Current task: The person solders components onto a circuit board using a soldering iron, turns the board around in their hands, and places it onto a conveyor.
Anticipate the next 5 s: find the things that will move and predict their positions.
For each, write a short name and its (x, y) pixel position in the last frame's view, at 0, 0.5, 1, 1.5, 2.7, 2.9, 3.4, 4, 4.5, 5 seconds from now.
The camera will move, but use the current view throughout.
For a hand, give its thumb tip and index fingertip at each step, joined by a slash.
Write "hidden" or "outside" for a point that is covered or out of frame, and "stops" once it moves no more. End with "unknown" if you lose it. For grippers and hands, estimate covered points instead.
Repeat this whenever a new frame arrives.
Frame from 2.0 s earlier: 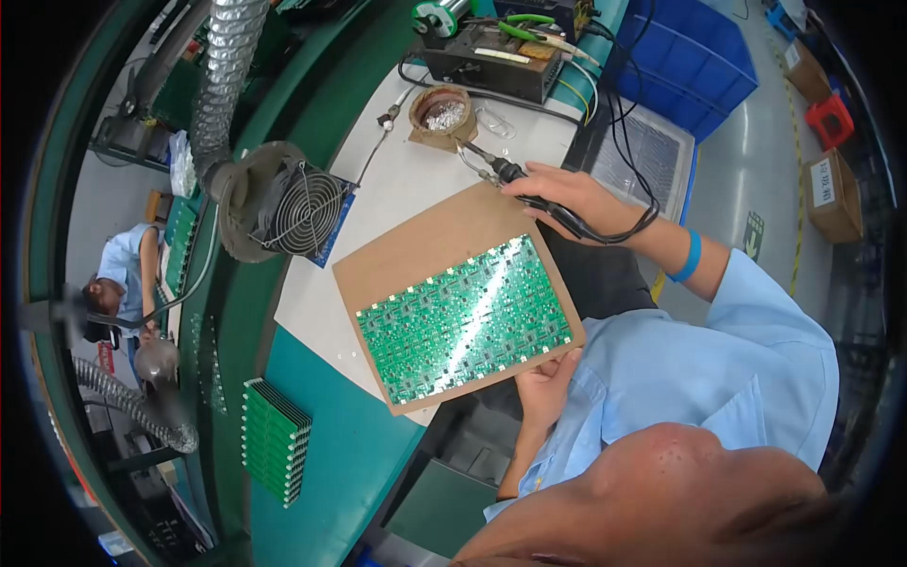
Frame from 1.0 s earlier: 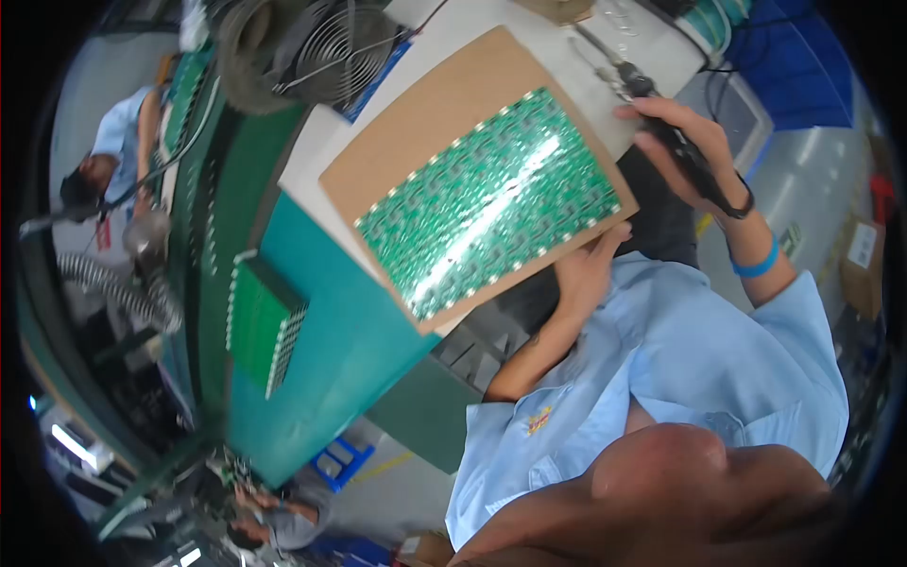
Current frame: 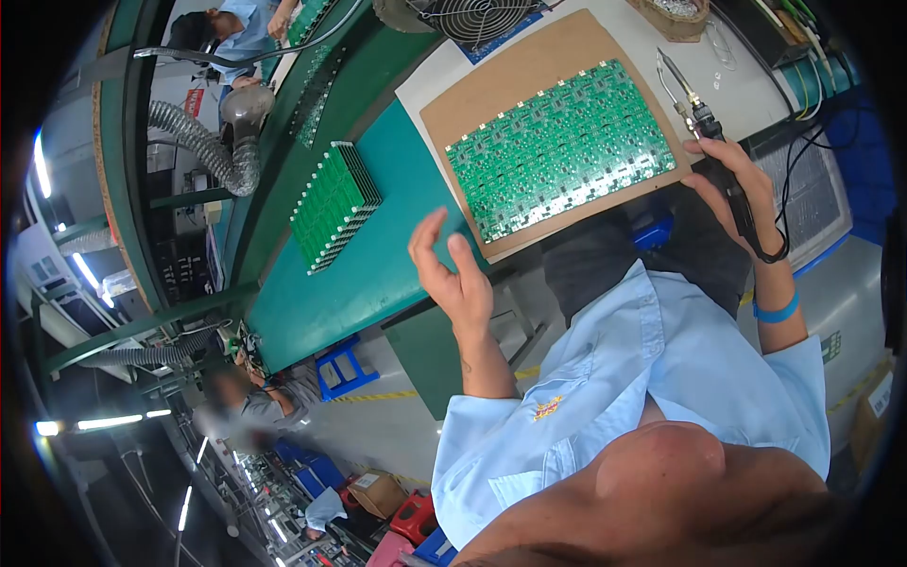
black soldering iron: (716, 149) (717, 154) (718, 147) (764, 210) (756, 81) (758, 77) (768, 199) (750, 208) stops
green circuit board panel: (558, 152) (573, 140) (574, 138) (572, 135) stops
left hand: (458, 238)/(442, 217) (526, 208)/(495, 171) (653, 175)/(651, 140) (653, 160)/(652, 139) unknown
right hand: (690, 185)/(694, 139) (690, 167)/(695, 127) (699, 163)/(705, 126) (748, 225)/(746, 182) (716, 65)/(710, 23) (726, 52)/(724, 20) (754, 221)/(747, 175) (740, 234)/(733, 190) stops

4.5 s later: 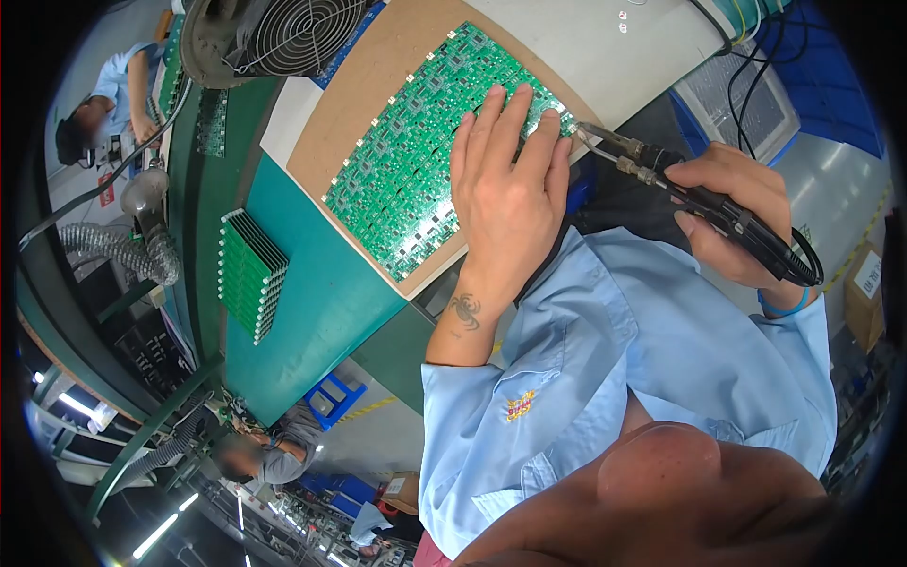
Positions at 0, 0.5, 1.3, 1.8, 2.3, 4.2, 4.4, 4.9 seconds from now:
black soldering iron: (697, 196) (702, 200) (702, 215) (674, 222) (670, 220) (686, 218) (694, 121) (699, 102)
right hand: (688, 223)/(668, 176) (691, 229)/(672, 177) (687, 250)/(675, 194) (663, 247)/(643, 202) (662, 247)/(642, 201) (672, 251)/(655, 194) (668, 161)/(644, 96) (674, 119)/(669, 45)

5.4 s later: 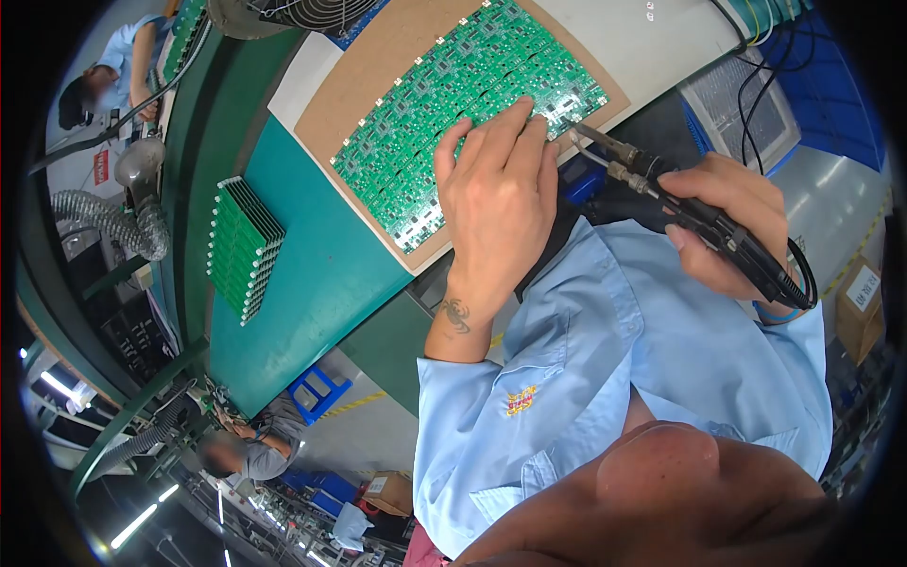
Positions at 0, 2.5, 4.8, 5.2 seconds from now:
black soldering iron: (689, 207) (676, 208) (680, 192) (701, 185)
right hand: (675, 236)/(663, 178) (667, 237)/(652, 186) (663, 215)/(647, 175) (684, 222)/(674, 165)

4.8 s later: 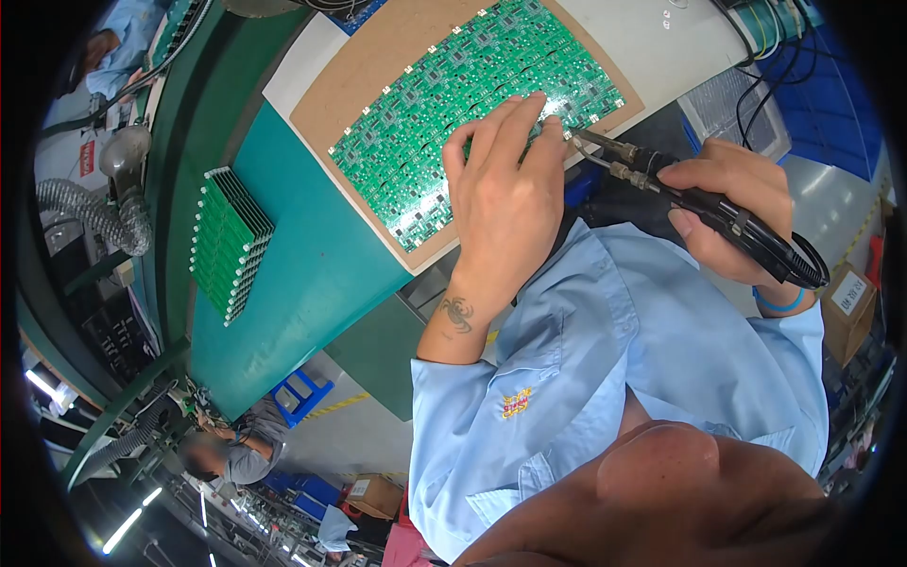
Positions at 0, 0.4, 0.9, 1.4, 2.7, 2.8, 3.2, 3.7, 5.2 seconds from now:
black soldering iron: (694, 197) (716, 191) (683, 227) (663, 236) (690, 210) (696, 207) (686, 213) (703, 213) (664, 235)
left hand: (558, 153)/(555, 132) (559, 150)/(556, 124) (537, 170)/(533, 145) (527, 170)/(525, 150) unknown
right hand: (676, 219)/(664, 179) (699, 226)/(692, 171) (672, 254)/(658, 203) (653, 257)/(636, 211) (680, 241)/(668, 189) (682, 240)/(672, 186) (674, 242)/(665, 190) (686, 239)/(678, 180) (654, 257)/(636, 212)

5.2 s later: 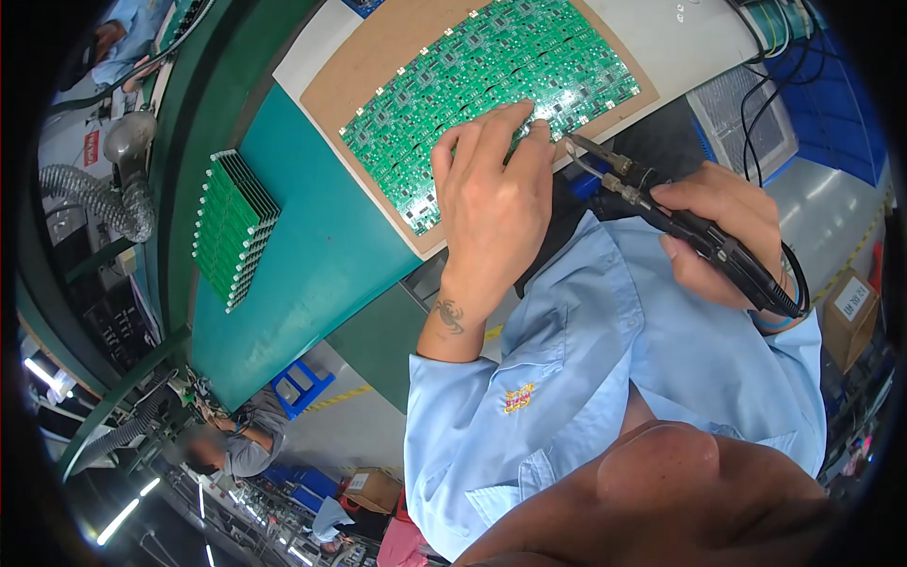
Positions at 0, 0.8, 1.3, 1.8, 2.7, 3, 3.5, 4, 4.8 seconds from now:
black soldering iron: (680, 221) (676, 219) (672, 218) (678, 223) (735, 58) (758, 30) (706, 143) (657, 236) (644, 232)
left hand: (544, 154)/(544, 133) (547, 154)/(543, 135) (547, 154)/(542, 135) (548, 154)/(543, 134) (547, 157)/(544, 133) (546, 161)/(539, 133) (535, 168)/(531, 134) (520, 171)/(517, 152) (516, 168)/(516, 154)

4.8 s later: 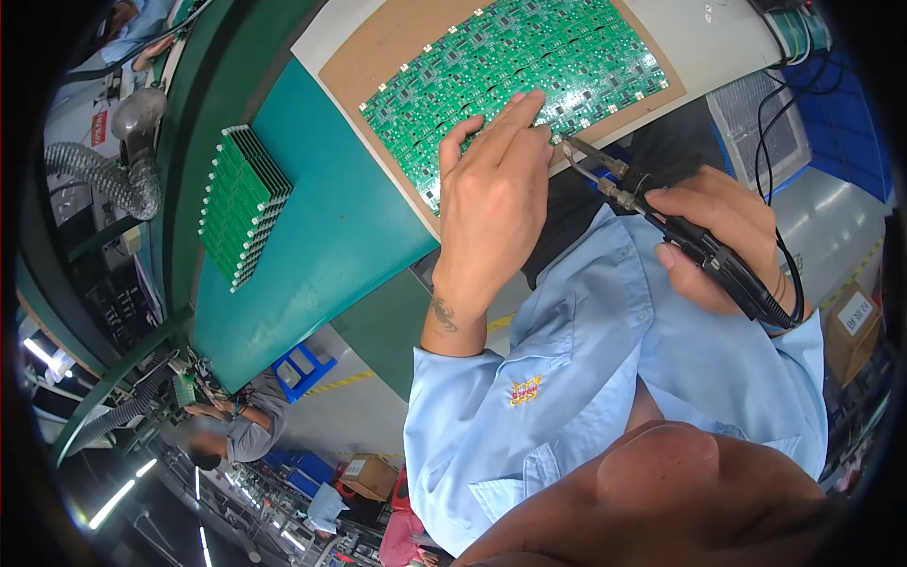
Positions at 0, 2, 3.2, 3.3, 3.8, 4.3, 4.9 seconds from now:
black soldering iron: (672, 224) (669, 219) (748, 8) (745, 32) (710, 77) stops
green circuit board panel: (509, 94) (506, 95) (502, 85) (502, 84) (519, 80) stops
brown cardboard sheet: (499, 81) (499, 81) (499, 81) (499, 81) (504, 66) stops
left hand: (543, 153)/(544, 138) (542, 153)/(544, 142) (541, 155)/(542, 144) (542, 157)/(543, 143) (410, 193)/(368, 167) (400, 192)/(353, 163) (411, 193)/(370, 157)
right hand: (660, 251)/(649, 199) (659, 245)/(645, 195) outside (718, 32)/outside (683, 110)/(683, 53) (683, 102)/(681, 53) (681, 95)/(680, 50)

